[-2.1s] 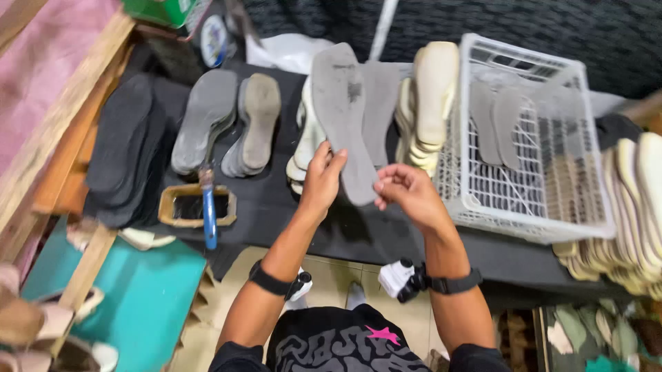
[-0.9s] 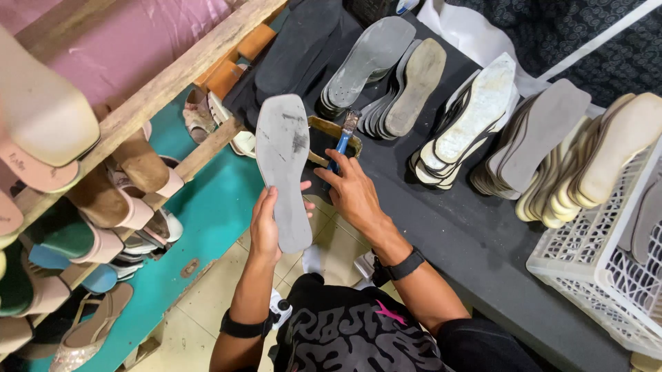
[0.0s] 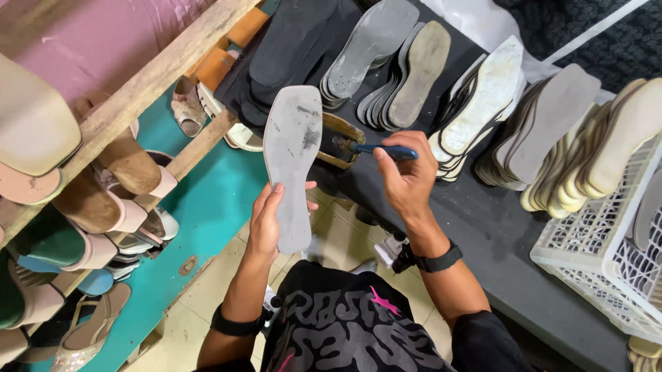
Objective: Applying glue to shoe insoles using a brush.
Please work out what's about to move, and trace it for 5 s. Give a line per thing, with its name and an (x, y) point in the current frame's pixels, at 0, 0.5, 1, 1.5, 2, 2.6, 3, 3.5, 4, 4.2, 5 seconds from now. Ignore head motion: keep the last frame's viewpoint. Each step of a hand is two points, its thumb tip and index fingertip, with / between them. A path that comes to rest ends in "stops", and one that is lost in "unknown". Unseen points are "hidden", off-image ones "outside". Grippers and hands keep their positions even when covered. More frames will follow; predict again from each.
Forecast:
gray insole with dark smudges: (292, 166) (292, 165) (295, 164) (304, 166) (303, 166) (383, 155) (513, 194) (597, 229) (611, 239) (610, 238) (602, 237)
blue-handled glue brush: (374, 149) (358, 141) (380, 150) (376, 165) (373, 163) (488, 177) outside outside outside outside outside
left hand: (277, 184)/(297, 171) (277, 182)/(298, 170) (277, 180)/(300, 167) (284, 184)/(308, 170) (276, 181)/(315, 171) (352, 164)/(387, 154) (487, 192)/(507, 187) (575, 224)/(586, 230) (597, 234)/(600, 233) (600, 234)/(602, 232) (589, 233)/(597, 233)
right hand: (378, 150)/(387, 144) (356, 143)/(364, 137) (391, 154)/(395, 147) (389, 175)/(386, 167) (386, 165)/(383, 158) (512, 187)/(515, 178) outside outside outside outside outside

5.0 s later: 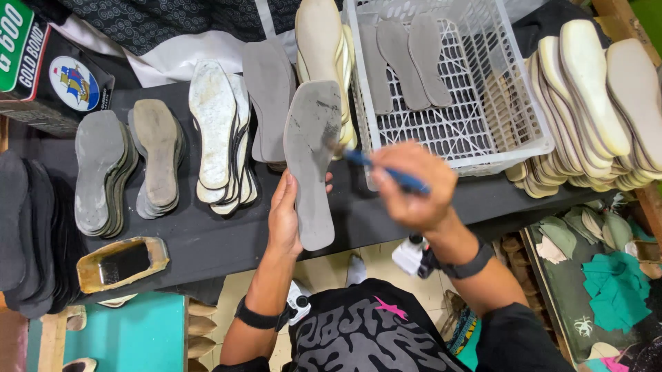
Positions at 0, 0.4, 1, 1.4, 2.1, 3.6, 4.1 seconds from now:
gray insole with dark smudges: (311, 163) (319, 167) (299, 172) (284, 169) (239, 171) (179, 160) (180, 170)
blue-handled glue brush: (372, 165) (375, 114) (300, 174) (294, 214) (290, 277) (275, 275) (215, 257)
left hand: (290, 175)/(310, 161) (300, 185)/(309, 158) (280, 182)/(291, 158) (239, 188)/(279, 165) (207, 187)/(243, 156) (148, 196)/(184, 149) (147, 195)/(192, 163)
right hand: (377, 167)/(380, 162) (378, 109)/(380, 104) (305, 183)/(303, 178) (298, 226)/(296, 222) (297, 299)/(292, 291) (279, 282)/(278, 277) (222, 278)/(216, 269)

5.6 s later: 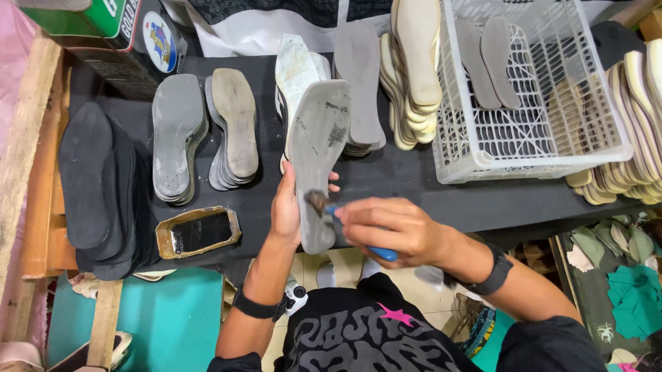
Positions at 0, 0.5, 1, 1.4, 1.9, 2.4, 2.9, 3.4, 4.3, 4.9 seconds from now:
gray insole with dark smudges: (314, 162) (333, 176) (328, 176) (314, 167) (331, 179) (335, 174) (343, 175) (349, 196) (391, 207) (437, 197)
blue-handled glue brush: (348, 221) (384, 133) (373, 145) (340, 216) (399, 140) (362, 245) (361, 238) (392, 213) (442, 219) (505, 242)
left hand: (281, 163)/(321, 159) (304, 171)/(341, 171) (295, 172)/(334, 178) (281, 169)/(318, 168) (302, 171)/(334, 169) (301, 165)/(332, 164) (314, 174)/(355, 189) (322, 198)/(344, 183) (370, 213)/(391, 205) (417, 202)/(427, 196)
right hand: (354, 237)/(351, 231) (383, 140)/(388, 129) (374, 156)/(375, 148) (348, 232)/(345, 225) (399, 144)/(405, 135) (365, 259)/(363, 254) (365, 245)/(370, 241) (395, 217)/(394, 212) (443, 229)/(449, 222) (507, 251)/(511, 242)

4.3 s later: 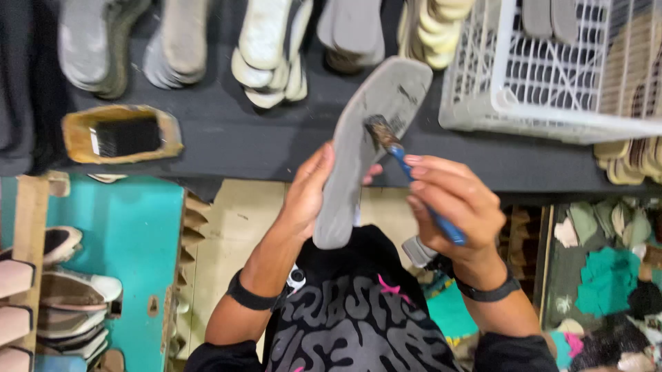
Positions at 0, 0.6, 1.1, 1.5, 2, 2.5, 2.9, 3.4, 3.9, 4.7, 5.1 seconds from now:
gray insole with dark smudges: (359, 145) (424, 140) (415, 141) (391, 153) (359, 136) (338, 131) (364, 134) (357, 116) (370, 118) (357, 129) (323, 130)
blue-handled glue brush: (411, 174) (489, 214) (468, 226) (474, 210) (448, 250) (416, 259) (465, 220) (492, 230) (479, 224) (445, 226) (393, 230)
left hand: (329, 148)/(362, 142) (392, 143)/(412, 137) (388, 148)/(408, 139) (360, 164)/(384, 152) (324, 156)/(353, 135) (304, 158)/(333, 132) (333, 163)/(359, 137) (334, 149)/(350, 113) (343, 155)/(358, 116) (323, 161)/(351, 134) (287, 157)/(320, 129)
right hand: (410, 187)/(419, 181) (488, 226)/(497, 217) (470, 247)/(477, 241) (472, 224)/(480, 217) (453, 261)/(454, 255) (424, 278)/(426, 275) (465, 231)/(466, 226) (492, 241)/(497, 236) (475, 233)/(482, 228) (449, 228)/(445, 224) (394, 249)/(401, 242)

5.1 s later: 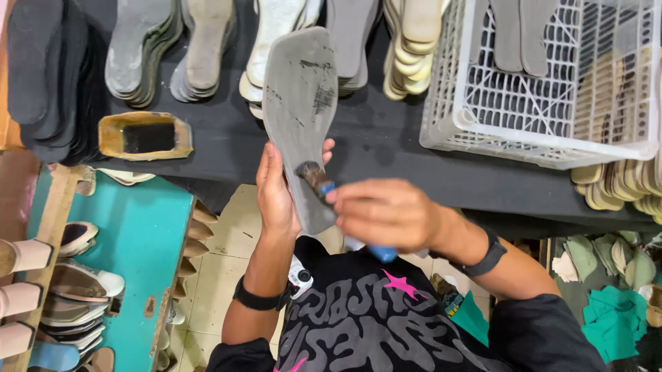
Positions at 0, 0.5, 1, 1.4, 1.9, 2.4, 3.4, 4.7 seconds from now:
gray insole with dark smudges: (301, 128) (235, 109) (199, 125) (181, 133) (155, 139) (140, 138) (143, 149) (29, 158)
blue-handled glue brush: (342, 207) (284, 207) (183, 159) (175, 197) (140, 157) (144, 132) (98, 90) (111, 199)
left hand: (267, 146)/(299, 128) (191, 130)/(231, 114) (168, 137)/(205, 128) (139, 142)/(181, 133) (124, 147)/(159, 135) (103, 146)/(142, 136) (110, 153)/(143, 139) outside/(43, 159)
right hand: (343, 224)/(347, 216) (286, 211)/(283, 205) (183, 174)/(173, 169) (170, 205)/(169, 198) (138, 179)/(121, 176) (121, 135)/(116, 124) (80, 102)/(60, 94) (110, 199)/(94, 194)

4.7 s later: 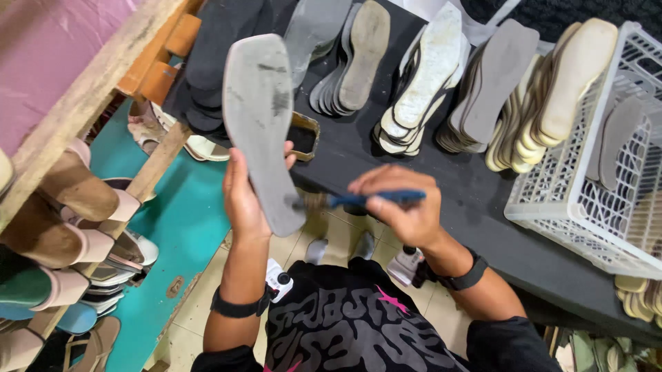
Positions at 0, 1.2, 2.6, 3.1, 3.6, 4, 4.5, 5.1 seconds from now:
gray insole with dark smudges: (262, 132) (244, 149) (656, 278) outside outside (625, 139) (548, 185) (539, 191)
blue-handled glue brush: (358, 199) (298, 122) (344, 143) stops
left hand: (233, 150)/(263, 135) (212, 160)/(240, 143) (635, 259)/(641, 261) (629, 256)/(633, 254) (558, 217)/(564, 216) (543, 199)/(548, 202) (545, 193)/(550, 197) (543, 192)/(549, 196)
right hand: (370, 202)/(365, 194) (281, 189)/(277, 145) (660, 298)/(657, 295) outside unknown

